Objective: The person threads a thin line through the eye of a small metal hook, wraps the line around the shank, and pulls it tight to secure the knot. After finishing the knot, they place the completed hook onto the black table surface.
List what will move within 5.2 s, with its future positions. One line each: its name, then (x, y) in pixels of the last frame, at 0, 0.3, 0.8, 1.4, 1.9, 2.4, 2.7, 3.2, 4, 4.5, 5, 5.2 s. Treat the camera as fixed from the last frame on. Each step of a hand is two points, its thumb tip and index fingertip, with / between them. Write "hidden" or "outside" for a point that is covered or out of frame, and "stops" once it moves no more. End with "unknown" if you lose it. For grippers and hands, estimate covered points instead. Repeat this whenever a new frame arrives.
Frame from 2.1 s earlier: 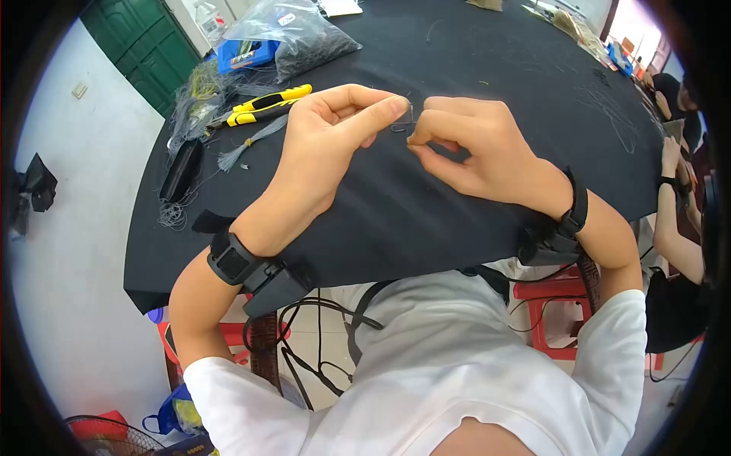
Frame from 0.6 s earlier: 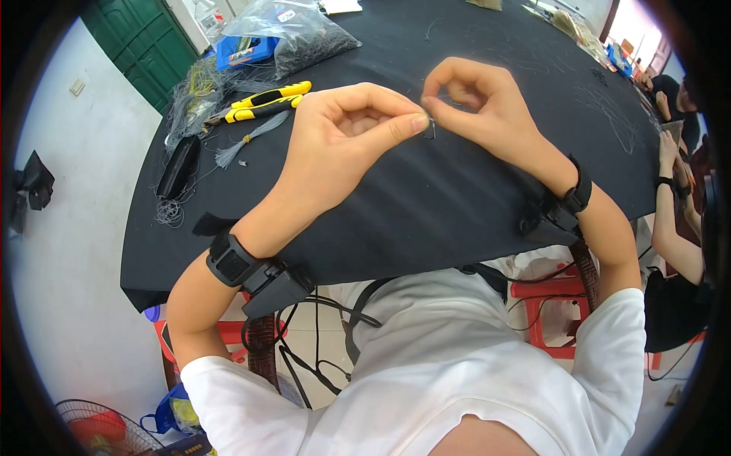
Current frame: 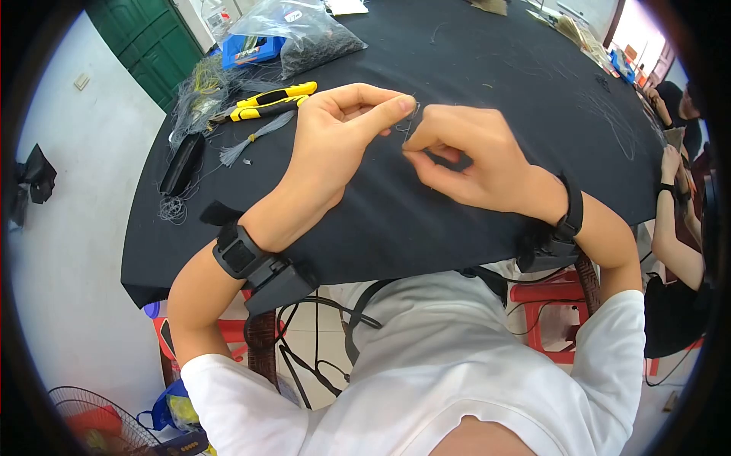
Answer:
small metal fishing hook: (417, 108) (419, 114) (422, 114) (449, 151) (444, 135) (429, 118) (419, 109) (433, 125) (463, 165) (458, 142) (427, 113) (431, 114)
thin grey fishing line: (409, 129) (418, 124) (410, 133) (442, 120) (438, 120) (416, 138) (414, 133) (408, 151) (455, 117) (444, 114) (411, 140) (422, 133)
left hand: (409, 102)/(408, 102) (410, 107)/(410, 106) (413, 108)/(416, 109) (438, 143)/(439, 140) (429, 131)/(430, 122) (417, 114)/(420, 113) (405, 104)/(411, 100) (416, 117)/(423, 119) (449, 158)/(453, 153) (438, 140)/(440, 133) (412, 113)/(415, 103) (417, 114)/(419, 110)
right hand: (417, 160)/(425, 154) (439, 139)/(441, 133) (422, 164)/(430, 160) (446, 100)/(443, 87) (436, 125)/(448, 122) (425, 165)/(430, 166) (432, 165)/(435, 159) (412, 188)/(412, 181) (453, 88)/(454, 78) (439, 101)/(444, 98) (415, 178)/(422, 172) (431, 160)/(430, 153)

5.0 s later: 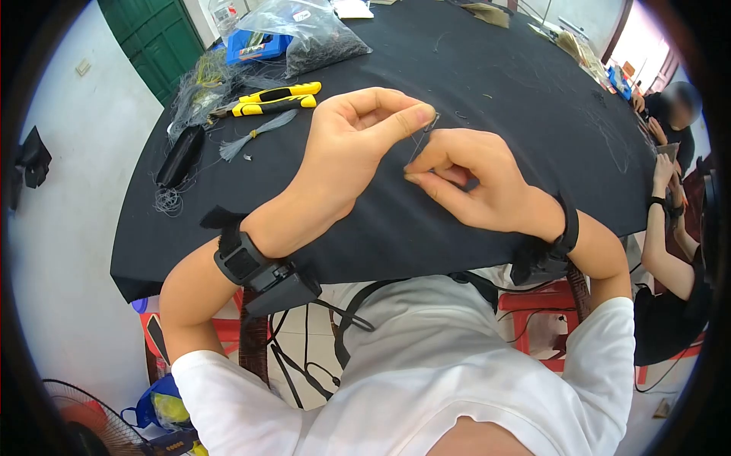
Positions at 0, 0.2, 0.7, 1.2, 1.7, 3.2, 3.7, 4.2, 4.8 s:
small metal fishing hook: (436, 119) (440, 120) (435, 120) (444, 127) (445, 137) (408, 96) (423, 120) (428, 138) (426, 172)
thin grey fishing line: (419, 144) (431, 137) (428, 142) (417, 145) (458, 130) (399, 115) (413, 124) (425, 133) (360, 107)
left hand: (423, 117)/(425, 108) (427, 118)/(428, 115) (423, 115)/(424, 110) (430, 118)/(432, 115) (435, 133)/(433, 129) (397, 88)/(397, 85) (417, 120)/(412, 112) (415, 131)/(411, 118) (290, 56)/(282, 51)
right hand: (420, 181)/(428, 175) (439, 163)/(439, 156) (436, 168)/(444, 163) (418, 180)/(416, 175) (475, 133)/(477, 120) (430, 140)/(408, 126) (421, 139)/(412, 149) (434, 152)/(446, 175) (438, 186)/(457, 207)

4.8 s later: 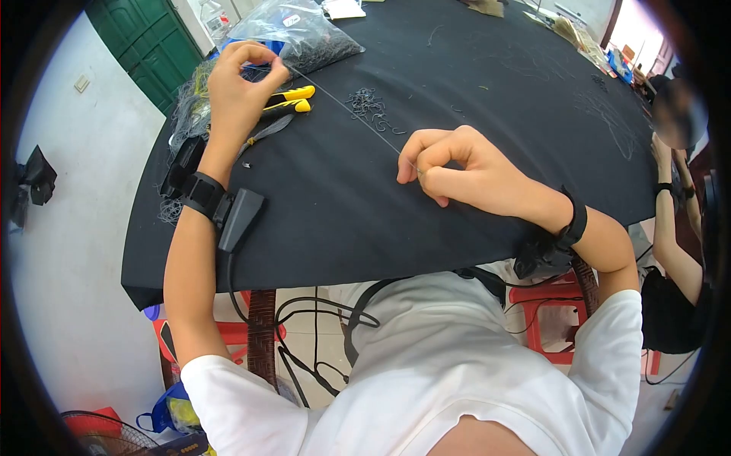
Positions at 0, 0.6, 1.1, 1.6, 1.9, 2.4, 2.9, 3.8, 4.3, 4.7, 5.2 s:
small metal fishing hook: (416, 170) (414, 180) (412, 135) (410, 136) (395, 161) hidden hidden hidden hidden hidden hidden
thin grey fishing line: (347, 109) (341, 122) (385, 112) (394, 120) (391, 129) (403, 79) hidden hidden hidden hidden hidden
left hand: (278, 63)/(270, 59) (252, 66)/(244, 63) (366, 87)/(369, 76) (380, 103)/(384, 94) (383, 108)/(386, 102) (345, 82)/(348, 83) (314, 98)/(319, 106) (344, 101)/(346, 101) (351, 121)/(369, 114) (357, 120)/(374, 118) (331, 69)/(378, 85)
right hand: (429, 183)/(450, 203) (425, 189)/(442, 207) (422, 142)/(418, 137) (429, 124)/(419, 125) (417, 125)/(404, 123) (455, 90)/(449, 97) (581, 27)/(580, 27) (608, 100)/(607, 100) (594, 112)/(589, 107) (594, 98)/(592, 94) (349, 66)/(337, 78)

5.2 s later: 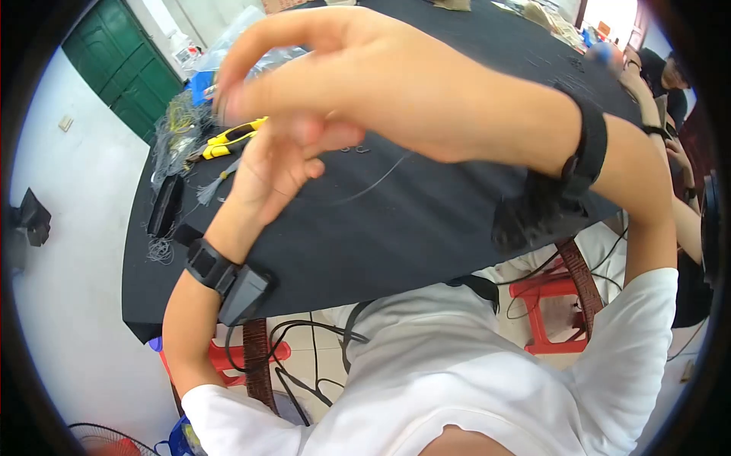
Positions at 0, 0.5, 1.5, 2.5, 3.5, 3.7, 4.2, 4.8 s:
thin grey fishing line: (375, 185) (346, 210) (336, 218) (344, 215) (351, 209) stops
small metal fishing hook: hidden hidden (355, 150) (361, 155) (367, 126) (362, 137) (357, 145) (357, 158)
left hand: (278, 102)/(329, 108) (342, 145)/(358, 160) (355, 161)/(362, 173) (353, 161)/(359, 171) (333, 139)/(344, 134) (334, 145)/(345, 136) (348, 152)/(354, 147) (350, 156)/(356, 161)
right hand: (263, 116)/(260, 126) (356, 146)/(355, 146) (380, 190)/(377, 187) (374, 153)/(370, 144) (370, 124)/(371, 127) (367, 137)/(370, 139) (369, 144)/(369, 143) (366, 151)/(348, 135)

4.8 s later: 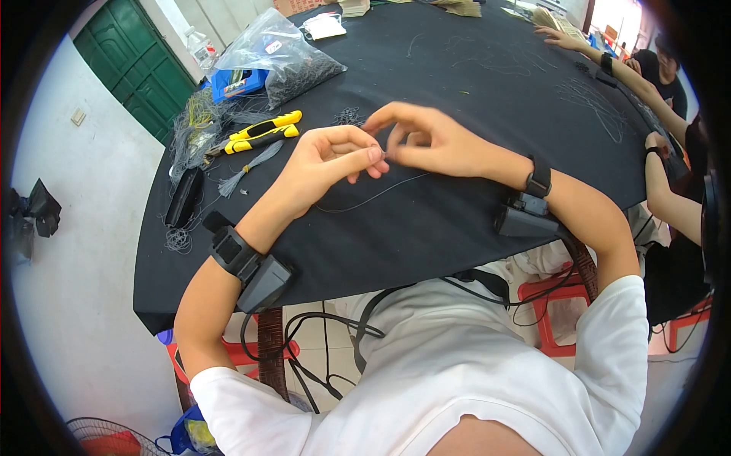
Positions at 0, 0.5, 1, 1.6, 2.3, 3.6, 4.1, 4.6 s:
thin grey fishing line: (371, 198) (373, 207) (378, 205) (378, 205) (378, 203) (382, 194) stops
left hand: (375, 151)/(380, 156) (376, 146)/(381, 157) (384, 162)/(385, 166) (375, 147)/(377, 152) (376, 147)/(380, 149) (374, 150)/(374, 147) (369, 143)/(368, 141) (368, 144)/(369, 140)
right hand: (389, 147)/(373, 132) (386, 144)/(376, 149) (387, 144)/(378, 148) (387, 144)/(382, 146) (391, 145)/(391, 145) (387, 150)/(387, 150) (385, 149)/(383, 150) (386, 145)/(382, 145)

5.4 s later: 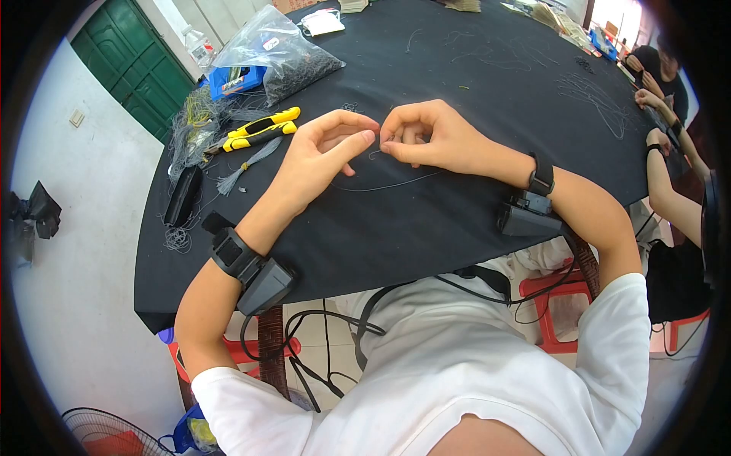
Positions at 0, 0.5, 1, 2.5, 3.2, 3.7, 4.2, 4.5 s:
small metal fishing hook: (375, 153) (382, 143) (380, 142) (382, 162) stops
left hand: (371, 131)/(373, 128) (377, 147)/(382, 155) (374, 145)/(378, 149) (381, 166)/(381, 169) (382, 167)/(382, 173) unknown
right hand: (388, 149)/(387, 148) (389, 145)/(389, 143) (390, 146)/(390, 144) (387, 165)/(401, 174) stops

